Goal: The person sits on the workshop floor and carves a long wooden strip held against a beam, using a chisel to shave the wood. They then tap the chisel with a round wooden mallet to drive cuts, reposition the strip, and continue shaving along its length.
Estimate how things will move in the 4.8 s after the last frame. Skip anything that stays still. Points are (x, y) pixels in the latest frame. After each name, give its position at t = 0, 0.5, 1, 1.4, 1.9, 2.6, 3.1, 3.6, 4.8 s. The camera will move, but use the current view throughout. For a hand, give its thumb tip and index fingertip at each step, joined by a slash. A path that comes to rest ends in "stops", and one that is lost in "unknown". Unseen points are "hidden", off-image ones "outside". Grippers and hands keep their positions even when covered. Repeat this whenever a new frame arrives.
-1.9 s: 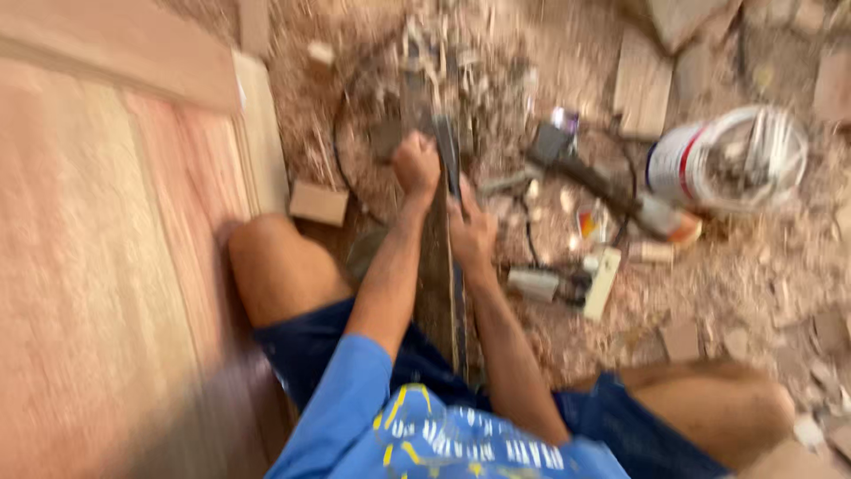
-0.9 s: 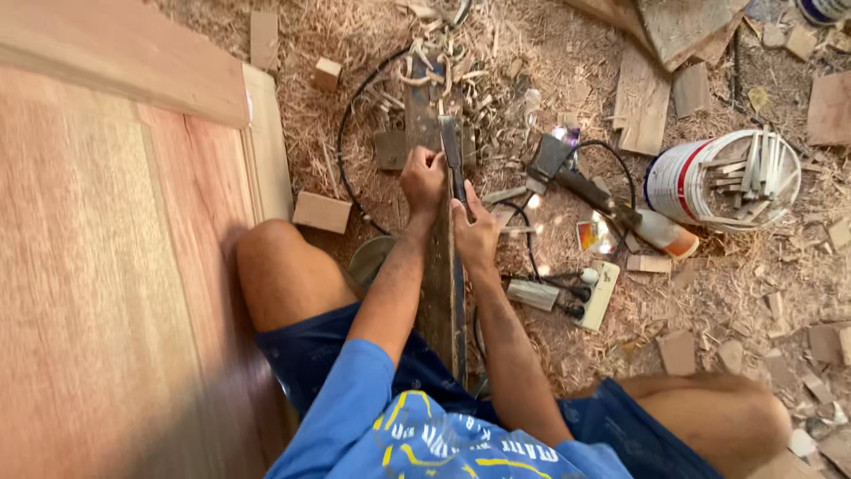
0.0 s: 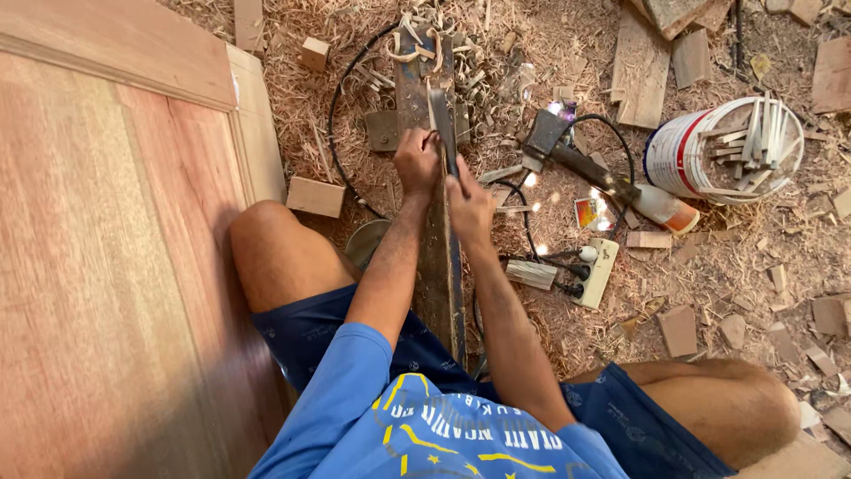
wood-handled chisel: (449, 149) (449, 188) (447, 171) (448, 181) (448, 173) (448, 165) (446, 131) (494, 165) (474, 170)
thin wooden strip: (431, 109) (432, 106) (431, 101) (430, 104) (432, 107) (432, 104) (431, 113) (503, 140) hidden
left hand: (432, 129)/(430, 134) (419, 130)/(419, 139) (425, 131)/(422, 142) (425, 134)/(418, 145) (426, 132)/(422, 142) (435, 133)/(427, 142) (433, 129)/(430, 122) (479, 159)/(489, 162) (448, 197)/(446, 191)
right hand: (450, 183)/(462, 159) (449, 212)/(461, 189) (450, 196)/(460, 173) (448, 211)/(461, 189) (451, 202)/(461, 182) (450, 183)/(460, 161) (456, 176)/(462, 157) (509, 176)/(523, 154) (652, 203)/(642, 198)

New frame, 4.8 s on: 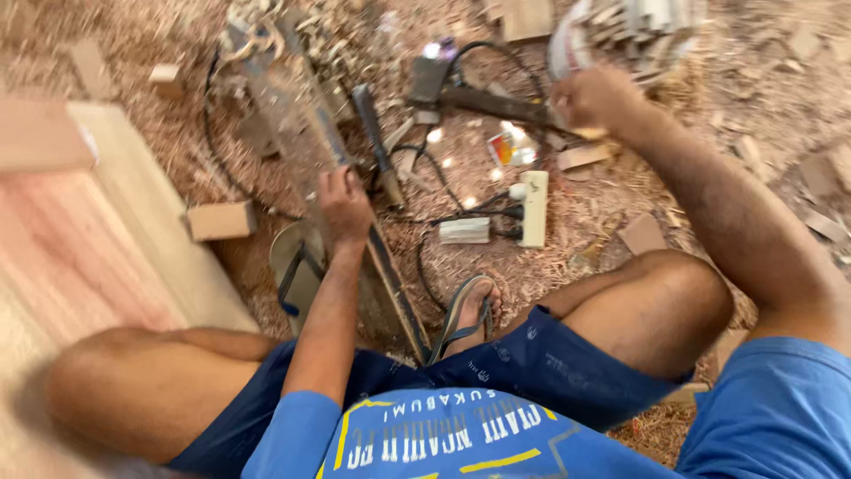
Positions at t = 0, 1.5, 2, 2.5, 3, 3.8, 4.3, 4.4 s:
wood-handled chisel: (379, 146) (379, 146) (380, 141) (382, 141) (378, 141) (372, 130) (339, 121) (338, 118)
thin wooden strip: (582, 132) (393, 159) (352, 171) (325, 141) (325, 108) (293, 91) (292, 82) (293, 83)
left hand: (350, 174)/(346, 169) (392, 162)/(404, 160) (343, 169)/(362, 160) (321, 173)/(316, 166) (344, 129)/(343, 119) (306, 112)/(307, 116) (294, 106)/(312, 118) (306, 105)/(316, 119)
right hand: (559, 105)/(551, 104) (427, 166)/(413, 172) (391, 183)/(402, 164) (386, 185)/(396, 151) (385, 183)/(391, 151) (383, 176)/(389, 149) (360, 156)/(360, 130) (358, 152)/(357, 127)

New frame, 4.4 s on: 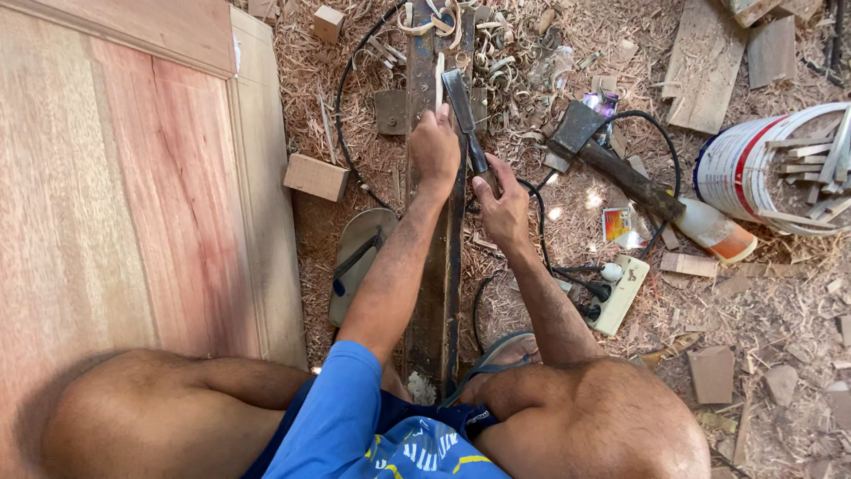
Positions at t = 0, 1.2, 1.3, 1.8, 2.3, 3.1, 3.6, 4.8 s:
wood-handled chisel: (471, 138) (463, 180) (463, 176) (459, 172) (461, 135) (461, 131) (481, 133) (465, 129)
left hand: (441, 110)/(442, 125) (442, 113)/(432, 117) (441, 117)/(432, 120) (438, 116)/(433, 121) (445, 115)/(431, 123) (444, 112)/(432, 120) (449, 114)/(443, 108) (448, 120)/(444, 123)
right hand: (477, 181)/(486, 155) (466, 223)/(479, 194) (466, 222)/(478, 192) (465, 205)/(478, 176) (467, 189)/(479, 161) (465, 173)/(476, 142) (482, 169)/(492, 143) (474, 170)/(486, 142)

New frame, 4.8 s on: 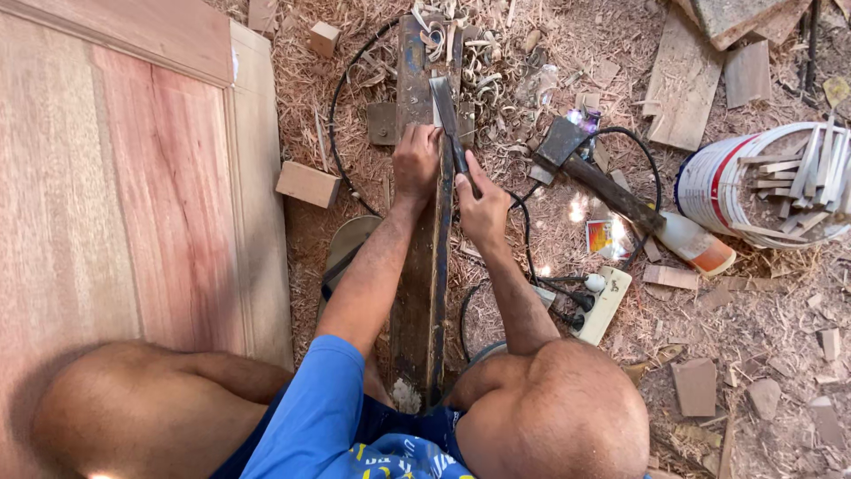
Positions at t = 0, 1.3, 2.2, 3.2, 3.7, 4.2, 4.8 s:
wood-handled chisel: (453, 140) (450, 147) (455, 130) (448, 162) (449, 167) (449, 134) (447, 149)
right hand: (462, 179)/(474, 152) (460, 197)/(466, 174) (464, 171)/(469, 148) (453, 208)/(464, 180) (450, 188)/(459, 155) (455, 182)/(466, 154) (452, 197)/(464, 169)

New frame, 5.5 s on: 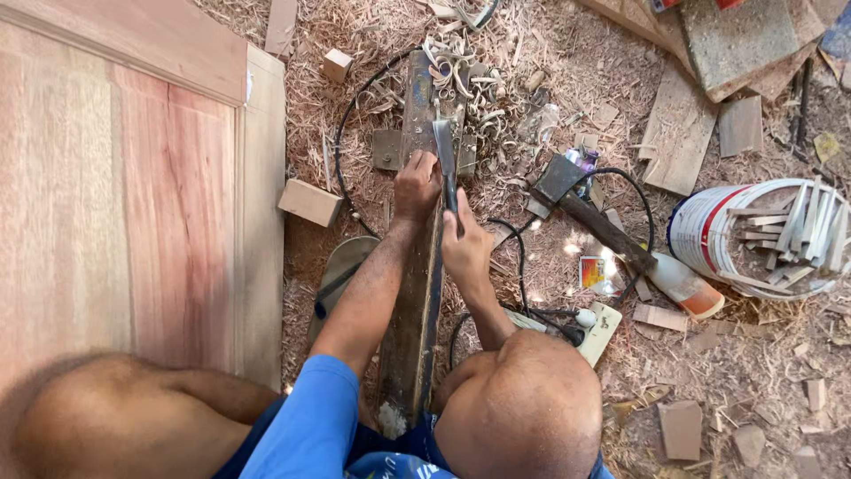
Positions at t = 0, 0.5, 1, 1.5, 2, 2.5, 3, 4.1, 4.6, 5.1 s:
wood-handled chisel: (448, 177) (467, 169) (451, 209) (449, 188) (447, 175) (463, 167) (494, 233) stops
thin wooden strip: (436, 125) (435, 129) (436, 129) (437, 125) (430, 125) (430, 127) (512, 193) hidden hidden hidden
left hand: (440, 162)/(435, 163) (439, 158)/(433, 158) (432, 162)/(429, 161) (434, 159)/(432, 161) (431, 165)/(432, 164) (431, 153)/(429, 154) (483, 221)/(496, 230) (425, 228)/(424, 219) stops
right hand: (449, 204)/(463, 178) (469, 216)/(483, 191) (452, 244)/(466, 217) (453, 230)/(465, 206) (452, 208)/(463, 182) (473, 208)/(476, 188) (516, 240)/(530, 218) (759, 209)/outside (743, 225)/(849, 227) (807, 275)/outside

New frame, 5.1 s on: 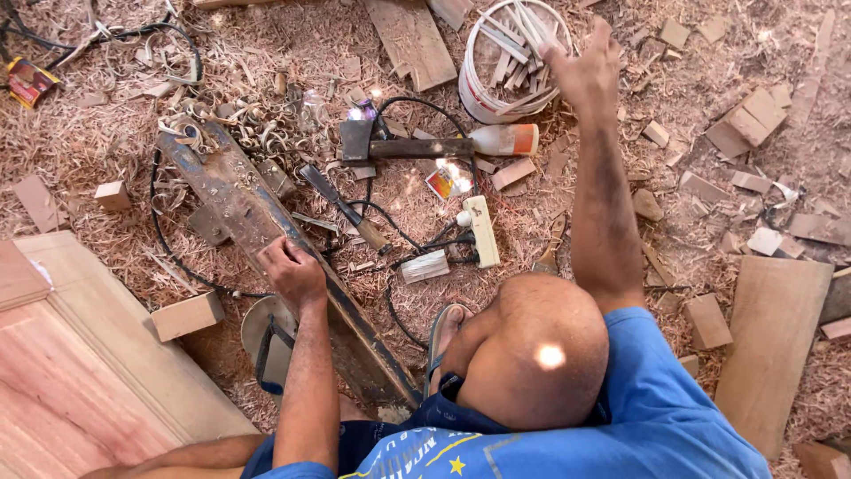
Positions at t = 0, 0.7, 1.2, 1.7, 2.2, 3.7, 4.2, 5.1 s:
wood-handled chisel: (346, 209) (346, 209) (346, 209) (346, 209) (346, 209) (435, 210) (465, 225) (471, 223)
flat pale wooden block: (424, 266) (424, 266) (424, 266) (413, 260) (386, 223) (363, 148) (341, 148) (324, 210)
hatchet with dark wooden handle: (403, 146) (403, 146) (403, 146) (403, 146) (403, 146) (428, 198) (432, 213) (432, 213)
left hand: (290, 244)/(282, 238) (291, 242)/(284, 237) (296, 240)/(289, 235) (300, 242)/(292, 235) (388, 226)/(374, 208) (387, 204)/(392, 210) (376, 153)/(347, 129) (314, 210)/(307, 193)
right hand: (543, 54)/(601, 23) (555, 79)/(574, 69) (459, 130)/(461, 120) (436, 261)/(432, 251) (404, 233)/(401, 233) (430, 220)/(424, 210) (466, 234)/(460, 213) (457, 233)/(457, 217)

